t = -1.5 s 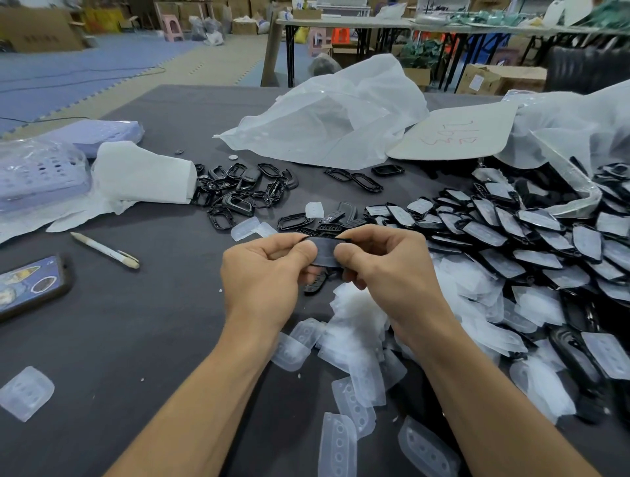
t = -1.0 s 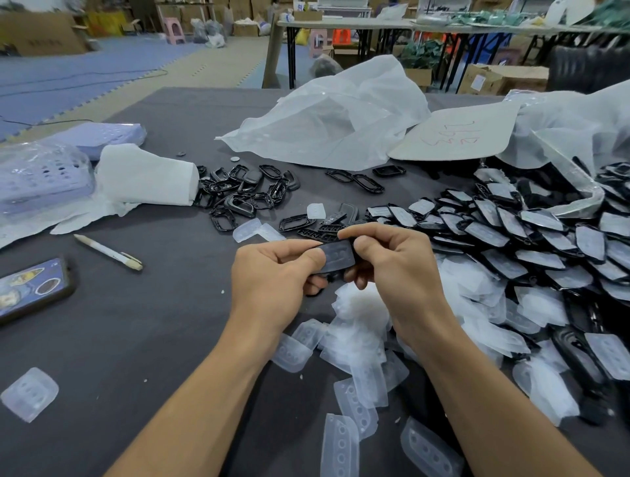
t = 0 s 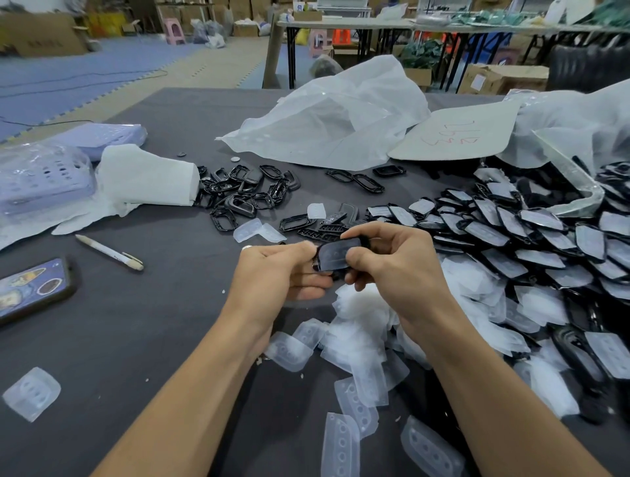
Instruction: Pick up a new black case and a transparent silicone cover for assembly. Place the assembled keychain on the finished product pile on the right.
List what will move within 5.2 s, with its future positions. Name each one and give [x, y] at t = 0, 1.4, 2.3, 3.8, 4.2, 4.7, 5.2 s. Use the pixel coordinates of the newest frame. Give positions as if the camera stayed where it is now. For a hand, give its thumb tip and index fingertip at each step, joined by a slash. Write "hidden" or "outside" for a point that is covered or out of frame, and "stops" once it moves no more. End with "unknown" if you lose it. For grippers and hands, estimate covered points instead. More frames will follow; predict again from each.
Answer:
black key case frame: hidden hidden hidden [295, 244] [296, 243] [309, 242] [319, 253]
black button insert: hidden hidden hidden [346, 237] [345, 236] [353, 224] [346, 230]
left hand: [314, 248]/[332, 253] [324, 266]/[336, 267] [312, 249]/[318, 247] [295, 250]/[304, 243] [293, 244]/[289, 226] [301, 240]/[296, 226] [306, 245]/[310, 238]
right hand: [353, 258]/[343, 244] [348, 258]/[341, 252] [477, 228]/[499, 194] [335, 239]/[342, 233] [351, 237]/[346, 226] [359, 226]/[356, 222] [352, 228]/[352, 219]

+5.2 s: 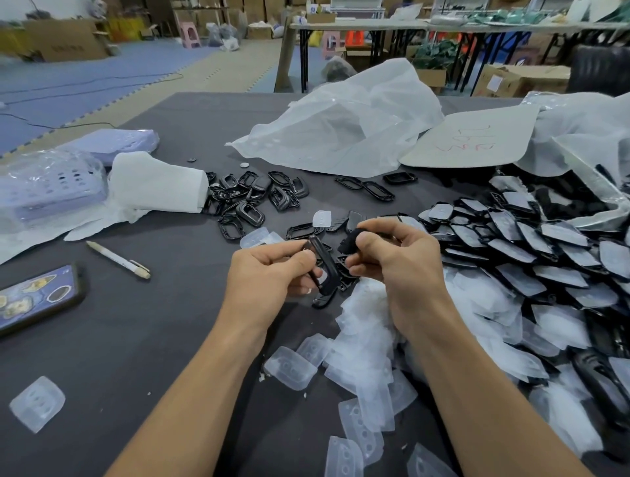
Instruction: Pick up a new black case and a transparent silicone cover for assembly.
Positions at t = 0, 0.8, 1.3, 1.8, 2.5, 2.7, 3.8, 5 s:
black key case frame: [324, 266] [332, 280] [328, 263] [326, 263] [327, 252] [307, 258] [307, 266] [313, 267]
black button insert: [351, 242] [333, 272] [329, 263] [326, 263] [312, 260] [308, 259] [308, 267] [314, 268]
left hand: [310, 256]/[315, 249] [328, 266]/[327, 257] [320, 262]/[325, 263] [320, 265]/[317, 259] [305, 230]/[326, 245] [301, 257]/[311, 248] [298, 256]/[300, 234] [309, 256]/[321, 237]
right hand: [358, 240]/[358, 232] [340, 248]/[318, 224] [334, 259]/[333, 253] [330, 263]/[330, 251] [327, 260]/[312, 247] [336, 253]/[322, 244] [355, 332]/[356, 309] [346, 242]/[346, 251]

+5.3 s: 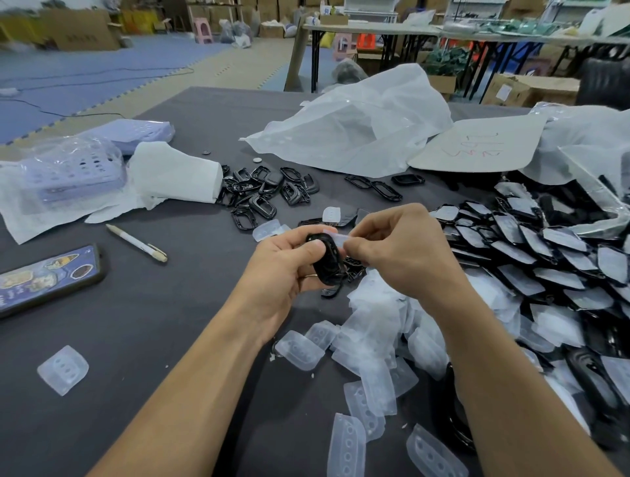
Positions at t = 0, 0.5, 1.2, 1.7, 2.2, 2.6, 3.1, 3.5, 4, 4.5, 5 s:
black key case frame: [326, 259] [327, 268] [316, 257] [314, 258] [325, 265] [344, 263] [346, 270] [338, 259] stops
transparent silicone cover: [341, 241] [349, 260] [358, 243] [358, 240] [343, 265] [346, 265] [347, 271] [337, 258] stops
left hand: [322, 246]/[338, 234] [329, 251]/[348, 237] [310, 244]/[324, 227] [307, 243]/[322, 226] [329, 249]/[336, 236] [334, 251]/[354, 238] [339, 273]/[362, 247] [328, 267]/[340, 239] [326, 254]/[333, 249] [322, 259]/[327, 250] [326, 257]/[324, 249]
right hand: [344, 245]/[346, 252] [341, 257]/[338, 270] [364, 243]/[352, 239] [364, 243]/[350, 237] [336, 256]/[337, 253] [333, 252]/[341, 250] [334, 258]/[350, 254] [339, 248]/[348, 256] [338, 253]/[346, 259] [333, 257]/[339, 262] [338, 254]/[341, 260]

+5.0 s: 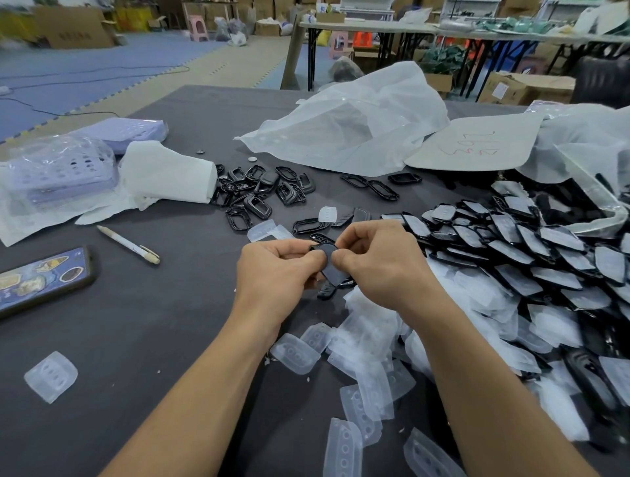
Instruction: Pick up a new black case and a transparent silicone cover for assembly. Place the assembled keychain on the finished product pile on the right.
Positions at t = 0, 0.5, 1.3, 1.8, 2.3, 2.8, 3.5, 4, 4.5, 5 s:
black key case frame: [333, 265] [333, 245] [334, 254] [329, 255] [334, 251] [367, 244] hidden hidden hidden hidden
transparent silicone cover: [333, 265] [332, 245] [334, 254] [329, 255] [333, 251] [365, 243] hidden hidden hidden hidden
black key case frame: [310, 226] [310, 226] [310, 226] [310, 226] [310, 226] [310, 226] [310, 226] [320, 230] [324, 232] [328, 229]
black button insert: hidden hidden hidden hidden hidden hidden hidden [365, 245] [361, 226] [346, 248]
left hand: [321, 258]/[319, 251] [311, 260]/[315, 251] [326, 247]/[332, 247] [322, 247]/[329, 248] [316, 254]/[320, 246] [316, 251]/[320, 245] [323, 259]/[331, 251] [312, 235]/[314, 232] [311, 250]/[322, 241] [311, 244]/[321, 235]
right hand: [333, 255]/[337, 261] [347, 243]/[340, 236] [342, 248]/[334, 243] [343, 244]/[333, 246] [349, 256]/[342, 246] [375, 258]/[361, 228] [348, 245]/[356, 220] [381, 258]/[358, 236] [365, 234]/[362, 231] [352, 255]/[349, 253]

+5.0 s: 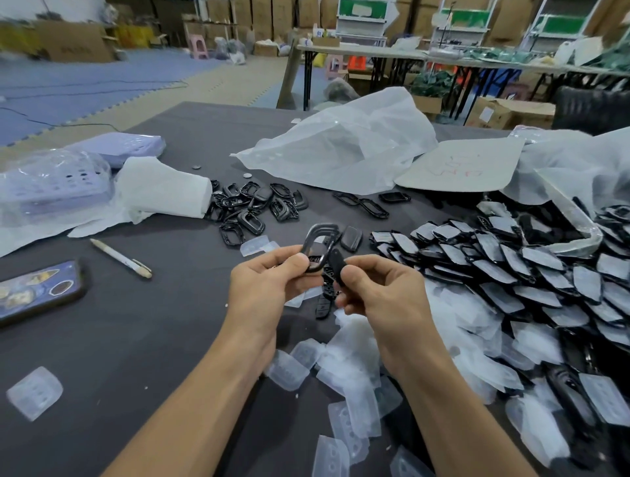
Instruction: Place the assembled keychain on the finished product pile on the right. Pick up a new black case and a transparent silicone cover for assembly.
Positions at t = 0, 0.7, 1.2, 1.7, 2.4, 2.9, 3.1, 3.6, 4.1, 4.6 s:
black key case frame: [319, 247] [343, 278] [341, 275] [345, 272] [338, 277] [332, 276] [328, 273] [329, 267] [341, 270] [306, 279]
black button insert: [337, 265] [342, 279] [343, 276] [344, 273] [339, 277] [332, 276] [327, 273] [326, 269] [314, 275] [305, 279]
left hand: [303, 260]/[313, 252] [321, 274]/[327, 266] [328, 293]/[340, 267] [326, 276]/[327, 253] [325, 289]/[325, 260] [323, 279]/[318, 256] [328, 273]/[318, 253] [314, 265]/[317, 252] [325, 248]/[335, 268] [305, 278]/[314, 271]
right hand: [343, 271]/[340, 269] [345, 292]/[336, 261] [347, 273]/[348, 255] [342, 273]/[341, 269] [337, 279]/[337, 275] [332, 299]/[340, 296] [331, 284]/[330, 292] [332, 272]/[336, 287] [333, 275]/[335, 271] [346, 274]/[339, 257]

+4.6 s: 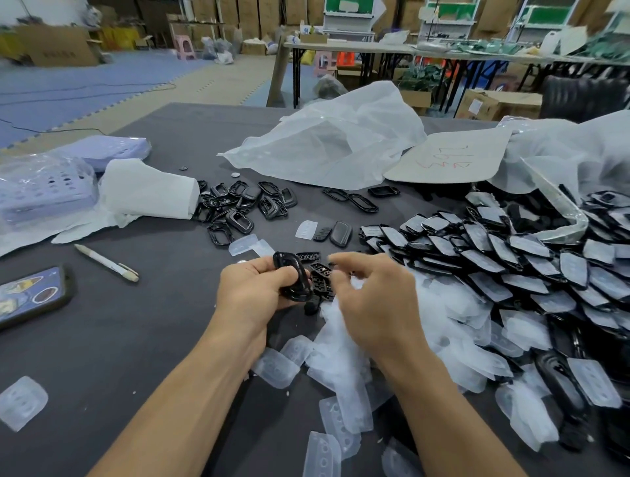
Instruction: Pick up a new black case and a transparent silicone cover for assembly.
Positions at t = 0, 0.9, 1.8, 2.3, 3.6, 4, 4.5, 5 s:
black key case frame: [292, 275] [297, 276] [302, 278] [311, 274] [325, 291] [329, 293] [331, 294] [335, 295]
transparent silicone cover: hidden hidden [336, 267] [317, 292] [325, 292] [329, 294] [330, 294] [334, 296]
left hand: [294, 275]/[302, 268] [298, 274]/[307, 264] [303, 276]/[311, 264] [329, 280]/[333, 271] [328, 300]/[346, 277] [324, 300]/[347, 278] [319, 279]/[329, 263] [321, 280]/[328, 270]
right hand: [334, 269]/[326, 253] [341, 284]/[348, 285] [340, 266]/[347, 254] [322, 283]/[325, 279] [323, 274]/[334, 283] [325, 277]/[329, 277] [328, 279]/[328, 280] [327, 281]/[329, 282]

